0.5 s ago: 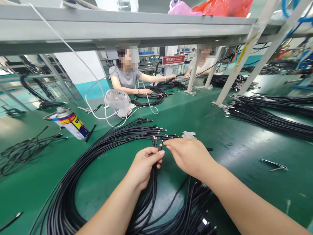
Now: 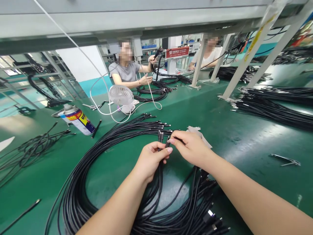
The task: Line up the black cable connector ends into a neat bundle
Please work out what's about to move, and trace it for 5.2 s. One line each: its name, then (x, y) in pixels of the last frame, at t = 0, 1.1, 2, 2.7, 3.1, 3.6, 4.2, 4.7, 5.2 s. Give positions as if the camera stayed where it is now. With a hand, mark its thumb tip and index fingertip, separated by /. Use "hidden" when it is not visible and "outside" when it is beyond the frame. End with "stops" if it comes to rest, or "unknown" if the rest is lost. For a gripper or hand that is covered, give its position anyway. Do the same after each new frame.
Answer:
small bunch of black cables: (158, 176) (159, 178) (157, 181) (157, 175) (156, 172) (157, 169) (159, 172) (160, 175) (159, 176)
small grey cloth: (199, 135) (199, 138) (192, 137) hidden hidden hidden hidden hidden hidden
right hand: (171, 140)/(175, 147) (200, 131)/(201, 122) (188, 130)/(190, 133) (186, 132)/(188, 130) (183, 132)/(186, 129) (181, 132)/(183, 127) (181, 133)/(180, 126) (179, 135)/(181, 131) (180, 133)/(184, 131)

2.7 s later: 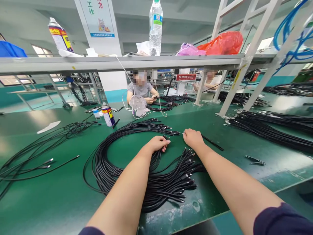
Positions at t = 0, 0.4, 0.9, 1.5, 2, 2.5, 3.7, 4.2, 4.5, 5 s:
small bunch of black cables: (156, 159) (155, 158) (157, 153) (157, 152) (158, 152) (157, 155) (155, 156) stops
small grey cloth: hidden hidden hidden hidden hidden hidden (163, 131) (168, 137) (167, 136) (171, 141)
right hand: (183, 134)/(185, 134) (182, 135)/(184, 133) (180, 135)/(182, 131) (179, 134)/(179, 129) (177, 135)/(179, 133) (178, 134)/(182, 134) (164, 137)/(164, 136) (167, 139)/(168, 143) (167, 140)/(169, 141) (167, 142)/(171, 146)

